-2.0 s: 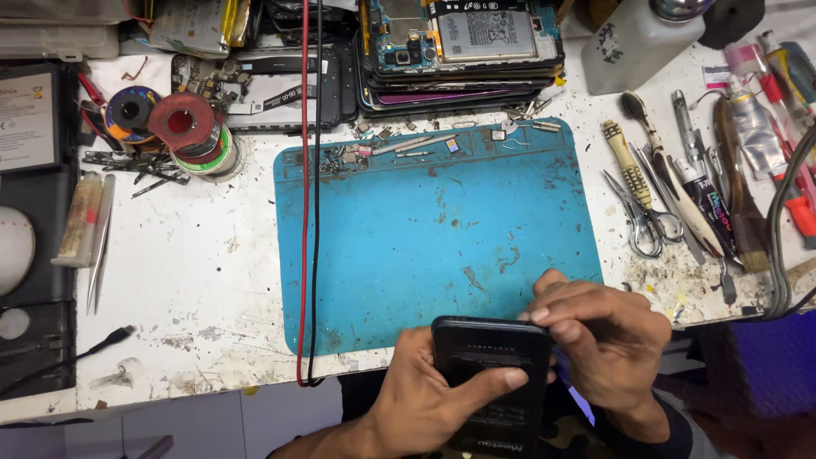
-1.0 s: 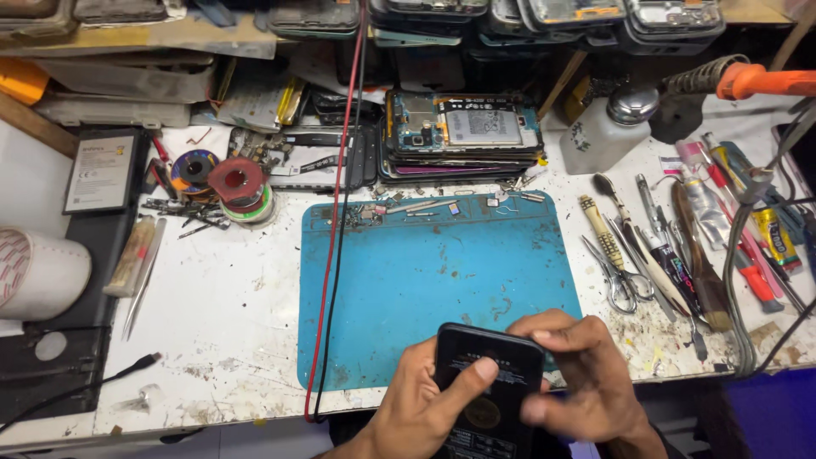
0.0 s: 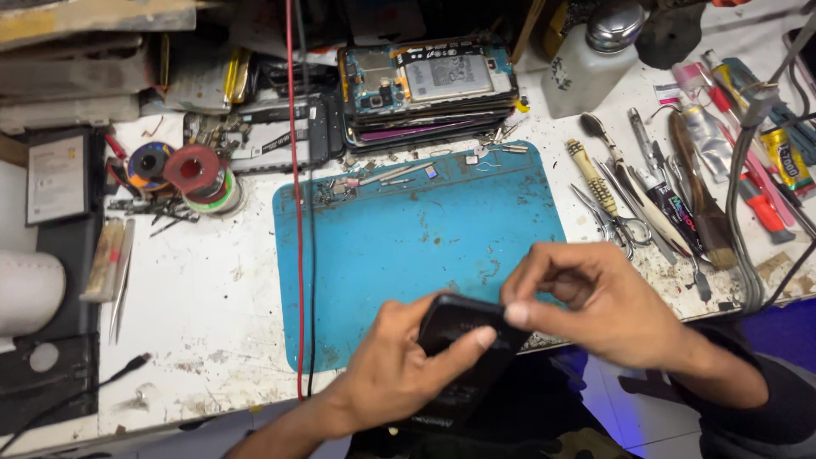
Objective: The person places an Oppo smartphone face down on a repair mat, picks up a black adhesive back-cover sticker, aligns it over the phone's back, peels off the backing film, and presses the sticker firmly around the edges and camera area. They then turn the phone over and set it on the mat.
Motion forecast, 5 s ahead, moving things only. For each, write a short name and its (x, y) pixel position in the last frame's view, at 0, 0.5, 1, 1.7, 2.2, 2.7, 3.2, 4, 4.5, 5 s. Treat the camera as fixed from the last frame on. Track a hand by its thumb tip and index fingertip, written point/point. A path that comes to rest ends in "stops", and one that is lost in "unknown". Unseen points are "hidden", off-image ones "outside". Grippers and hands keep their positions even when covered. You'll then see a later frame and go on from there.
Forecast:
black smartphone with printed cover film: (465, 363) (443, 260) (429, 280) (462, 312) (449, 308) (442, 308) (444, 307) (449, 308) (441, 303) (437, 302)
left hand: (487, 343)/(482, 337) (482, 229)/(485, 226) (472, 242)/(469, 251) (482, 286)/(473, 285) (474, 286)/(467, 287) (470, 287)/(463, 286) (463, 284)/(453, 285) (461, 297)/(451, 290) (449, 304)/(440, 290) (450, 301)/(443, 285)
right hand: (522, 320)/(524, 310) (533, 199)/(528, 195) (516, 226)/(519, 223) (515, 251)/(515, 258) (515, 259)/(512, 262) (518, 272)/(522, 275) (519, 275)/(521, 274) (500, 268)/(514, 279) (506, 298)/(486, 277) (535, 266)/(513, 248)

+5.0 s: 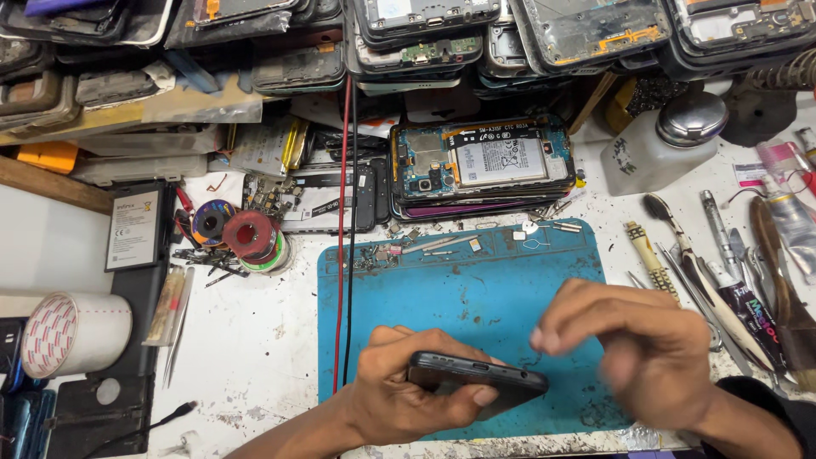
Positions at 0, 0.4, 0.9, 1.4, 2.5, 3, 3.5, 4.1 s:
black smartphone with printed cover film: (476, 388) (493, 389) (511, 399) (499, 415) (490, 423) (498, 436) (506, 452) (520, 454)
left hand: (489, 389)/(483, 369) (515, 370)/(515, 353) (511, 374)/(516, 365) (510, 393)/(512, 382) (510, 381)/(509, 386) (516, 398)/(517, 400) (523, 425)/(523, 420) (536, 437)/(538, 422)
right hand: (586, 372)/(562, 343) (572, 365)/(547, 345) (575, 347)/(571, 343) (553, 387)/(544, 374) (537, 380)/(549, 375) (519, 363)/(549, 361) (522, 381)/(506, 378) (557, 409)/(536, 390)

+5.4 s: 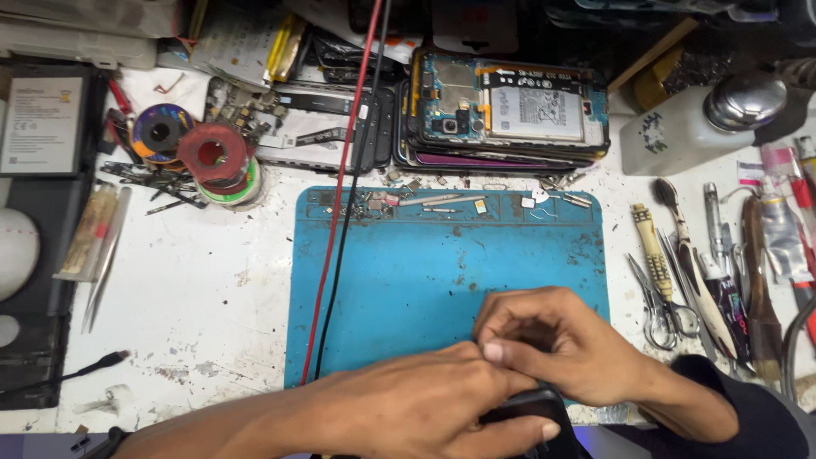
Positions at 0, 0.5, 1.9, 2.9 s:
black smartphone with printed cover film: (516, 431) (517, 377) (499, 333) (529, 354)
left hand: (538, 432)/(502, 414) (521, 372)/(500, 343) (521, 375)/(538, 328) (477, 369)/(467, 305)
right hand: (502, 349)/(505, 358) (534, 338)/(521, 311) (518, 362)/(488, 290) (589, 355)/(590, 325)

